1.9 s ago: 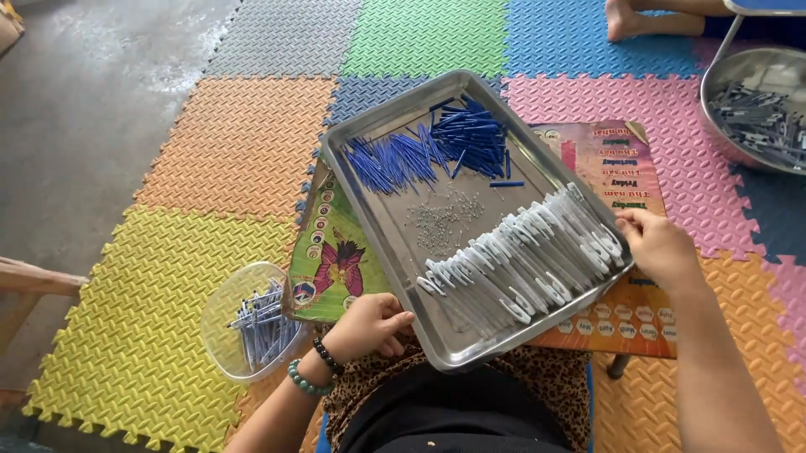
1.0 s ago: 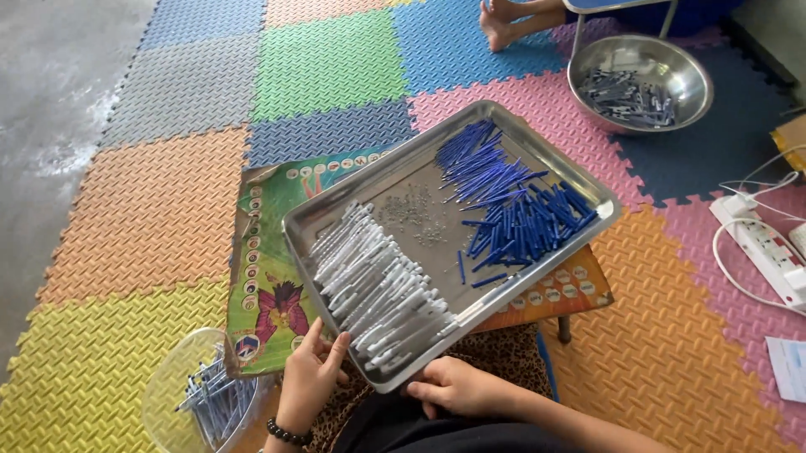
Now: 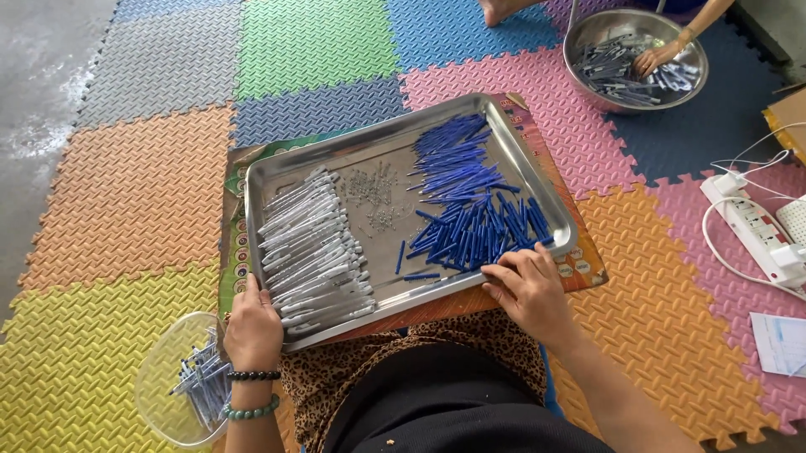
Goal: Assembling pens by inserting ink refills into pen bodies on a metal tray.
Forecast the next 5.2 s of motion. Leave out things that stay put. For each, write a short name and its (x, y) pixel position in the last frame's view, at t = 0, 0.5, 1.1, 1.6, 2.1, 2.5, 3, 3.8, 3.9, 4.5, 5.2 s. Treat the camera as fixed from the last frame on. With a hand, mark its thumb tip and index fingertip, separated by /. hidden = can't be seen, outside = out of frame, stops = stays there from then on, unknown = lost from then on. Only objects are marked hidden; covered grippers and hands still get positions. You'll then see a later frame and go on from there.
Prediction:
clear pen body with white clip: hidden hidden hidden hidden hidden hidden hidden hidden hidden (308, 279) (343, 214)
left hand: (263, 293)/(247, 277) (152, 187)/(69, 150) (272, 262)/(244, 240) (150, 152)/(47, 122) (277, 272)/(250, 252) (245, 255)/(205, 237) (278, 275)/(258, 249) (348, 293)/(316, 256) (346, 289)/(312, 251) (298, 282)/(296, 276) (333, 225)/(323, 202)
right hand: (487, 286)/(486, 268) (484, 303)/(484, 285) (483, 304)/(487, 284) (484, 302)/(489, 284) (486, 302)/(488, 285) (475, 304)/(474, 267) (445, 230)/(442, 222) (389, 226)/(394, 222) (387, 223)/(391, 220) (386, 212)/(379, 208) (385, 219)/(378, 209)

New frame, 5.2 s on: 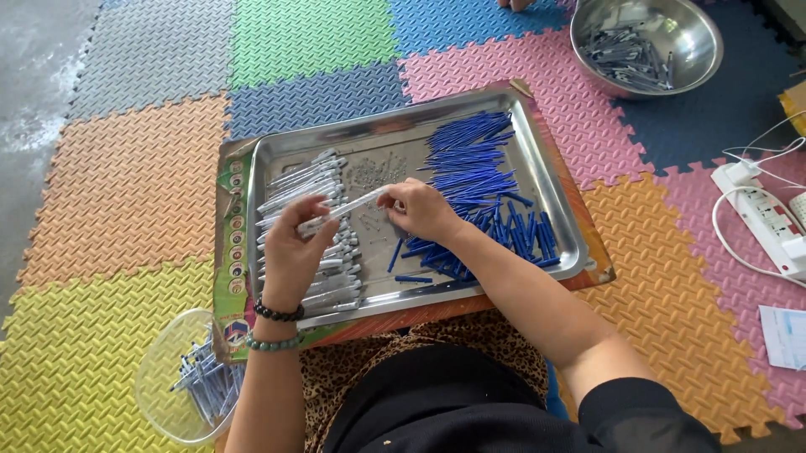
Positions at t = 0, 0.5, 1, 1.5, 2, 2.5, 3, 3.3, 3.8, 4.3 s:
clear pen body with white clip: (345, 209) (340, 210) (370, 218) (369, 219) (372, 219) (372, 221) (380, 221) (380, 221) (387, 224) (387, 226)
tiny metal spring: (383, 200) (386, 200) (378, 205) (378, 203) (381, 200) (381, 199) (382, 197) (390, 183) (390, 187) (389, 189)
left hand: (335, 220)/(324, 197) (335, 200)/(327, 176) (372, 199)/(360, 176) (372, 200)/(356, 177) (375, 204)/(360, 178) (376, 205)/(361, 178) (383, 208)/(371, 180) (382, 209)/(369, 180) (394, 221)/(386, 196) (394, 219)/(386, 194)
right hand: (388, 212)/(381, 202) (390, 206)/(386, 196) (379, 213)/(376, 201) (383, 207)/(381, 202) (384, 199)/(385, 198) (387, 195)/(385, 195) (386, 197)/(386, 196) (395, 174)/(396, 173) (396, 176)/(394, 173) (393, 181)/(394, 179)

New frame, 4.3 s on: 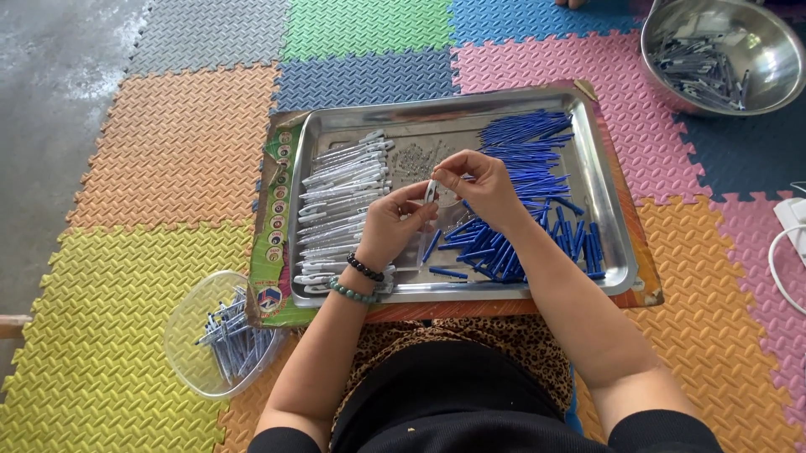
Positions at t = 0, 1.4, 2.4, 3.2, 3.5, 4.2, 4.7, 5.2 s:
pile of short dark blue tubes: (526, 245) (506, 237) (455, 184) (462, 182) (450, 185) stops
clear pen body with white clip: (424, 214) hidden hidden hidden (424, 215) (425, 246) (423, 241) (431, 241)
short dark blue tube: hidden hidden hidden hidden hidden (506, 235) (506, 235) (501, 214)
left hand: (432, 208)/(428, 182) (435, 275)/(419, 261) (427, 262)/(414, 241) (417, 220)/(414, 200) (424, 209)/(433, 184) (428, 249)/(431, 223) (424, 242)/(428, 218) (430, 247)/(435, 220)
right hand: (439, 170)/(439, 167) (563, 268)/(559, 227) (563, 231)/(574, 203) (451, 218)/(453, 203) (471, 187)/(465, 182) (456, 177)/(450, 177) (501, 200)/(494, 189) (513, 215)/(514, 210)

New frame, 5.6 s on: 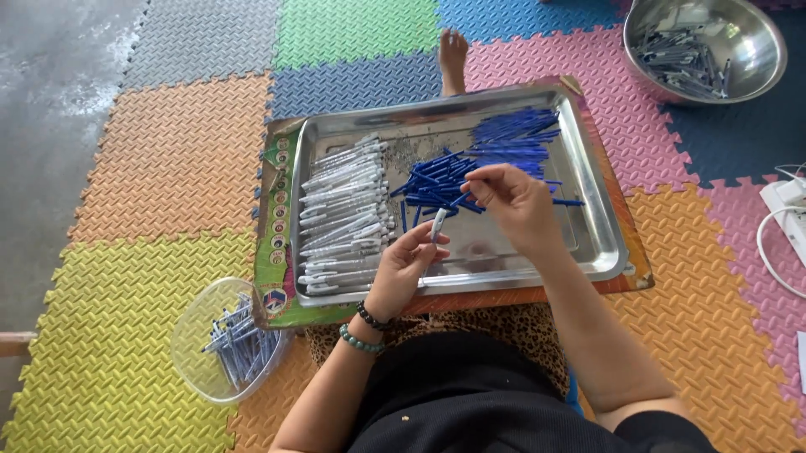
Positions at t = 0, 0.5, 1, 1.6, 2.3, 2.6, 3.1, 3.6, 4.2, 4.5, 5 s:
clear pen body with white clip: (431, 243) (433, 243) (431, 239) (432, 239) (433, 239) (433, 239) (424, 232) (202, 268) hidden hidden hidden
short dark blue tube: (461, 199) (450, 199) (443, 197) (445, 199) (443, 205) hidden hidden hidden hidden hidden hidden
left hand: (432, 247)/(437, 221) (434, 249)/(438, 222) (430, 246)/(433, 218) (433, 245)/(435, 217) (432, 244)/(436, 224) (432, 247)/(437, 226) (424, 239)/(427, 216) (212, 277)/(198, 261) (263, 254)/(253, 236) (350, 259)/(350, 251) (351, 266)/(348, 251)
right hand: (471, 187)/(472, 181) (453, 190)/(461, 176) (446, 187)/(450, 171) (449, 193)/(450, 184) (446, 200)/(449, 198) (450, 203)/(450, 201) (479, 166)/(479, 158) (420, 214)/(418, 213) (403, 194)/(410, 192) (410, 186)/(412, 189) (402, 183)/(410, 185)

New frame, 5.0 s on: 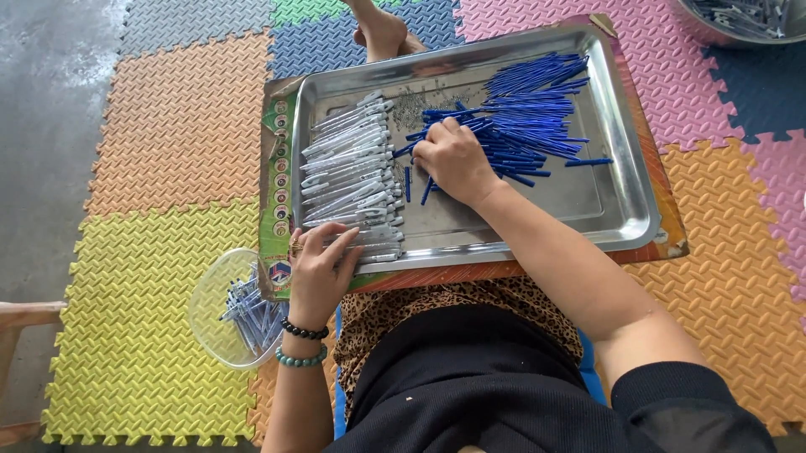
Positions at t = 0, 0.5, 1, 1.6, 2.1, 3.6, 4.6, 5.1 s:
clear pen body with white clip: hidden (357, 237) (421, 217) (442, 218) (443, 220) (444, 217) (439, 211) (445, 216)
short dark blue tube: (588, 162) (588, 162) (588, 162) (588, 162) (588, 162) hidden (587, 167) (465, 146)
tiny metal spring: hidden hidden (427, 195) (445, 188) (448, 191) hidden hidden hidden
left hand: (360, 246)/(356, 231) (356, 245)/(352, 238) (424, 222)/(413, 201) (456, 217)/(451, 194) (456, 219)/(452, 196) (451, 222)/(448, 200) stops
right hand: (411, 155)/(420, 156) (421, 161)/(425, 160) (434, 205)/(428, 194) (451, 190)/(449, 177) (454, 195)/(451, 184) (544, 93)/(543, 90) (589, 173)/(589, 163) (463, 156)/(465, 113)

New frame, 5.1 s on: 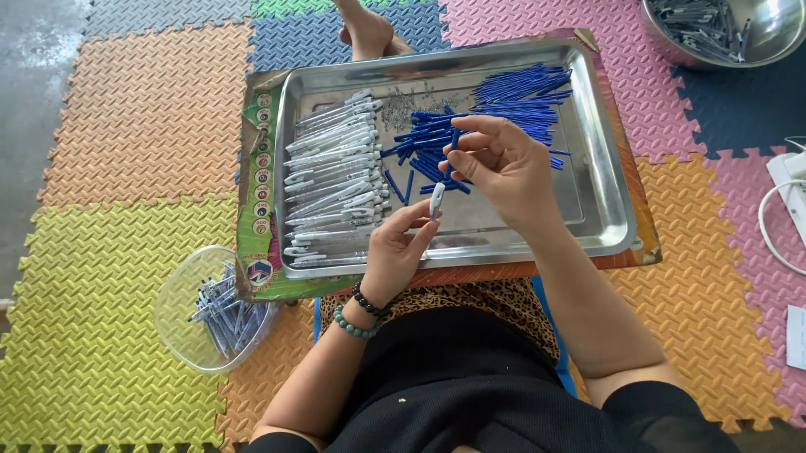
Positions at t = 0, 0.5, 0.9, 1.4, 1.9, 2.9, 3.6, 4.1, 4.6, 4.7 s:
short dark blue tube: (453, 148) (450, 161) (444, 173) (443, 173) (434, 178) hidden hidden hidden hidden hidden
right hand: (452, 158)/(457, 116) (450, 164)/(455, 135) (450, 165)/(447, 152) (454, 160)/(443, 152) (443, 174)/(439, 172) (435, 180)/(435, 172) (431, 190)/(447, 186) (425, 176)/(440, 179) (422, 156)/(434, 163) (422, 150)/(434, 159)

